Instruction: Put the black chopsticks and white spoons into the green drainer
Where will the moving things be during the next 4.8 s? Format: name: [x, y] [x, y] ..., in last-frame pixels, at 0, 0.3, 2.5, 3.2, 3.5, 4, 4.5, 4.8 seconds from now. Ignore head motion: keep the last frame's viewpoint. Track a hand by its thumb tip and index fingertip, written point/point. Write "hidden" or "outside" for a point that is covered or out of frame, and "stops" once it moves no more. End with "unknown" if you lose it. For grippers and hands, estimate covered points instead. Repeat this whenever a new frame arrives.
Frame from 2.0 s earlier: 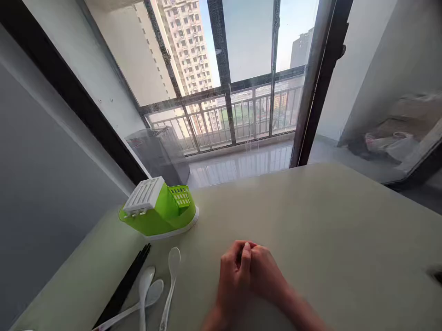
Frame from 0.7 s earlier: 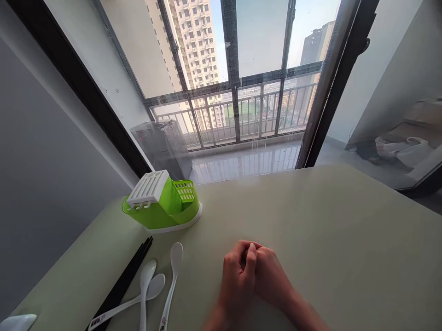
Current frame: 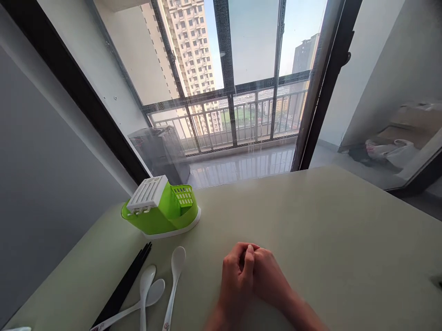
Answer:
bundle of black chopsticks: [123, 290] [123, 290] [110, 314] [106, 327] [105, 330] [111, 320] stops
left hand: [252, 247]/[263, 251] [253, 251]/[263, 253] outside outside outside [111, 329]/[93, 307] outside/[102, 319] outside/[103, 327]

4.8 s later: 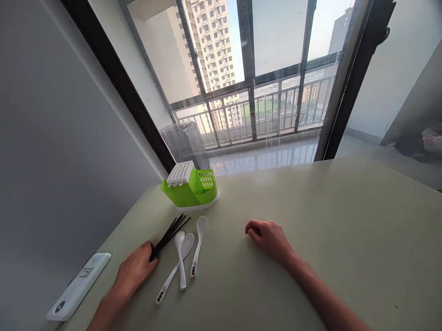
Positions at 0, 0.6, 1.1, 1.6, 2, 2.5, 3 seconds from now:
bundle of black chopsticks: [155, 252] [159, 249] [229, 259] [245, 251] [251, 252] [252, 256] [253, 256]
left hand: [151, 258]/[152, 256] [166, 245]/[168, 251] [236, 260]/[235, 267] [244, 259]/[246, 252] [253, 254]/[253, 244] [253, 253]/[256, 241] [253, 254]/[256, 241]
right hand: [253, 230]/[247, 235] [253, 230]/[247, 235] [258, 208]/[254, 203] [252, 212]/[249, 211] [251, 218]/[248, 215] [250, 222]/[246, 218] [250, 223]/[246, 220]

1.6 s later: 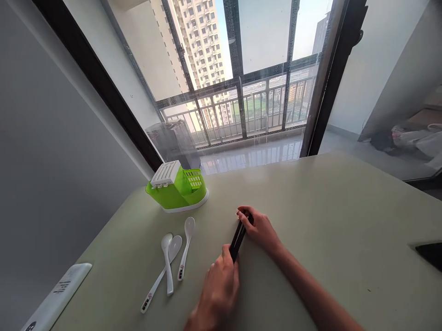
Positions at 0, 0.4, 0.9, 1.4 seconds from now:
left hand: [232, 261]/[234, 254] [240, 255]/[241, 245] [241, 255]/[244, 242] [241, 256]/[243, 242]
right hand: [239, 213]/[237, 212] [238, 219]/[235, 215] [238, 223]/[234, 219] [238, 224]/[234, 221]

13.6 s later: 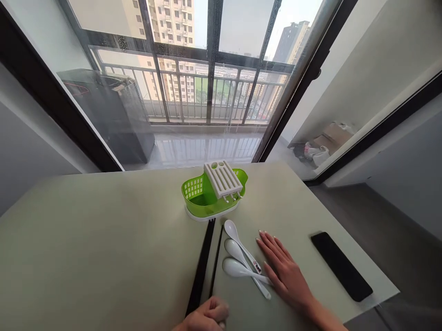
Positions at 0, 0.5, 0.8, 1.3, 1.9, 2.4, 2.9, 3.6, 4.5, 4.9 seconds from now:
green drainer with white top: [214, 191] [214, 191] [214, 191] [214, 191] [214, 191] [214, 191] [214, 191] [214, 191] [219, 195] [222, 197]
left hand: outside/[205, 316] outside/[210, 323] outside [227, 276]/[210, 287] [208, 251]/[202, 253] [212, 257]/[206, 257] [206, 255]/[206, 255] [205, 257]/[207, 254] [204, 256]/[207, 254] [201, 255]/[204, 253]
right hand: [265, 263]/[258, 239] [268, 266]/[260, 243] [269, 264]/[261, 243] [261, 222]/[254, 224] [256, 215]/[255, 210] [249, 218]/[249, 212] [249, 219]/[248, 210] [248, 222]/[251, 201] [250, 223]/[244, 205] [251, 227]/[244, 211]

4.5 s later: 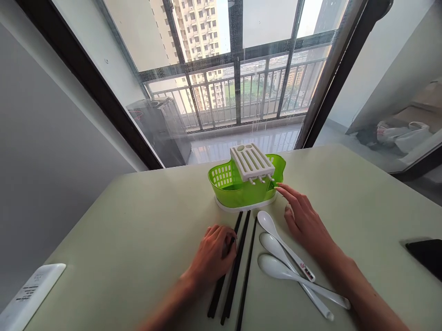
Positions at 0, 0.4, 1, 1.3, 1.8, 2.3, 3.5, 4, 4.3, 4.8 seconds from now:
pair of black chopsticks: [225, 263] [222, 261] [213, 243] [202, 229] [199, 223] [171, 184] [229, 147] [231, 155] [230, 157] [232, 160]
left hand: [232, 242]/[236, 240] [230, 240]/[232, 239] [224, 236]/[219, 232] [213, 226]/[209, 225] [207, 220]/[206, 222] [178, 171]/[193, 182] [238, 130]/[239, 139] [246, 149]/[240, 155] [244, 153]/[237, 158] [191, 156]/[187, 155]
right hand: [288, 211]/[277, 187] [289, 214]/[278, 194] [302, 204]/[304, 197] [301, 204]/[302, 199] [301, 205]/[301, 201] [300, 207]/[296, 201] [296, 206]/[290, 204] stops

